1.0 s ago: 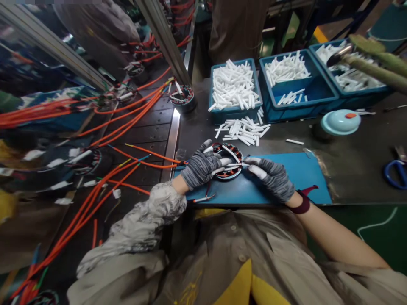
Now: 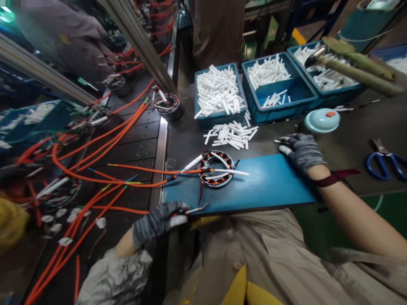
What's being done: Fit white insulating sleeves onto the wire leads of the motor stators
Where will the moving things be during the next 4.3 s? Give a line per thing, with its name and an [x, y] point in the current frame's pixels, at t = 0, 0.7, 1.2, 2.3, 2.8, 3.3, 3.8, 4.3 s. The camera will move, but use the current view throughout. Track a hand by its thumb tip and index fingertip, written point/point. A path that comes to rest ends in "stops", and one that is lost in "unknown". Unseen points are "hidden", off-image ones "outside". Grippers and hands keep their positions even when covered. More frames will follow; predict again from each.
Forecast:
white insulating sleeve: hidden hidden [260, 170] [234, 193] [229, 193] [234, 191] stops
left hand: [185, 216]/[188, 209] [209, 187]/[213, 178] [210, 190]/[214, 184] [211, 195]/[218, 188] [216, 195]/[222, 189] [225, 198]/[219, 167] [229, 194]/[222, 171] [225, 188]/[223, 174]

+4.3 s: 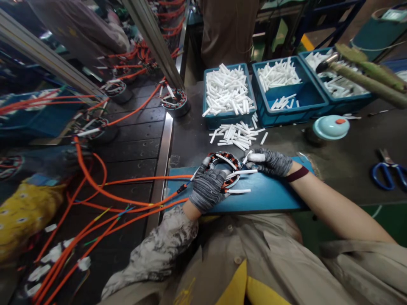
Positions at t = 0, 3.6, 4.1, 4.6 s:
motor stator with orange leads: [223, 169] hidden hidden [80, 207]
motor stator with orange leads: hidden [84, 147] [131, 144] [190, 166]
left hand: [229, 188]/[227, 174] [116, 141]/[111, 137] [141, 151]/[136, 147] [200, 173]/[197, 169]
right hand: [248, 159]/[245, 162] [268, 189]/[262, 183] [265, 186]/[261, 180] [263, 186]/[260, 179]

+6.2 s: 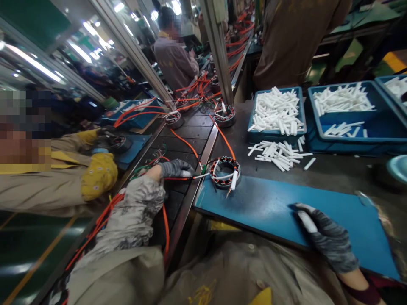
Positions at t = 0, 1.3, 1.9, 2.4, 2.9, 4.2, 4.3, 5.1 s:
motor stator with orange leads: [225, 172] [225, 172] [225, 172] [224, 172] [252, 179] [251, 181] stops
right hand: [300, 213]/[294, 206] [301, 212]/[295, 205] [220, 189]/[219, 170] [222, 184]/[210, 177] [265, 196]/[258, 177] [254, 187]/[246, 180] [254, 187]/[244, 177] [246, 178]/[244, 178]

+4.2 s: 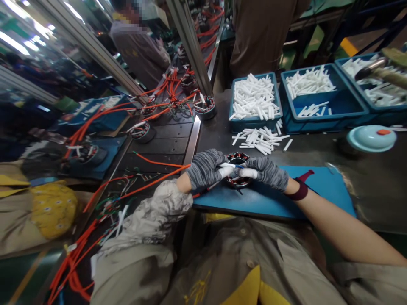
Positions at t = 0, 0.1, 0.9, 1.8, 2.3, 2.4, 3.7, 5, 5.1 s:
motor stator with orange leads: [238, 169] [237, 169] [237, 170] [237, 160] [235, 160] [234, 160] [235, 166] [232, 167] [231, 167]
white insulating sleeve: hidden hidden hidden hidden hidden [263, 160] [249, 171] [229, 182] [226, 177]
left hand: [233, 169]/[226, 169] [233, 169]/[228, 172] [233, 169]/[226, 165] [234, 172]/[236, 160] [215, 187]/[219, 182] [216, 179]/[219, 175] [220, 178]/[223, 169] [231, 194]/[231, 188] [228, 188]/[227, 182]
right hand: [240, 174]/[233, 169] [240, 175]/[230, 166] [233, 167]/[231, 167] [288, 148]/[282, 143] [279, 148]/[277, 140] [265, 160]/[262, 155] [249, 176]/[240, 173] [224, 180]/[222, 176] [229, 181]/[226, 175]

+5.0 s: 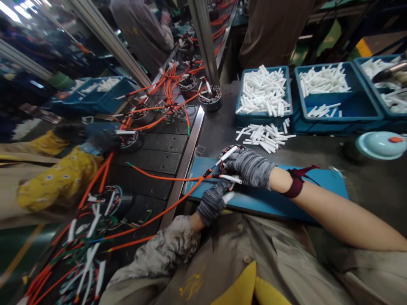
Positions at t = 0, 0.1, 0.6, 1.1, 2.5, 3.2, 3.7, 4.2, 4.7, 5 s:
motor stator with orange leads: [234, 163] [233, 163] [239, 164] [241, 171] [241, 170] [239, 170] [240, 170] [240, 170] [236, 173] [237, 172]
white insulating sleeve: hidden hidden hidden hidden hidden [285, 178] [264, 179] hidden hidden hidden
left hand: [230, 190]/[231, 184] [227, 183]/[227, 177] [231, 179]/[236, 174] [242, 182]/[243, 176] [246, 174]/[245, 172] [246, 174]/[246, 172] unknown
right hand: [225, 175]/[223, 171] [230, 177]/[227, 171] [254, 173]/[252, 170] [263, 173]/[258, 171] [263, 148]/[267, 147] [280, 180]/[278, 175] [262, 178]/[258, 179] [255, 171]/[252, 177] [240, 169]/[232, 158] [241, 158]/[247, 166]

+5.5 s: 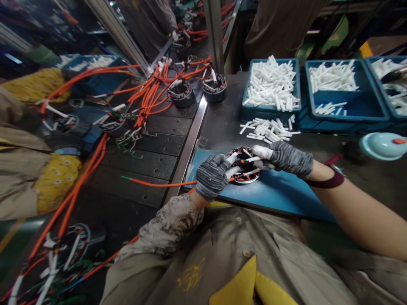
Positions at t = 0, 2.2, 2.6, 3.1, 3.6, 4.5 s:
motor stator with orange leads: [244, 166] [111, 184] [72, 200] stops
motor stator with orange leads: [182, 91] [182, 91] [173, 102] [195, 132] [223, 170] [235, 174]
left hand: [236, 165]/[233, 155] [131, 182]/[108, 175] [185, 117]/[186, 109] unknown
right hand: [250, 150]/[267, 164] [289, 188]/[282, 181] [283, 181]/[278, 177] [282, 179]/[276, 176] [237, 188]/[232, 172] [256, 172]/[245, 159]

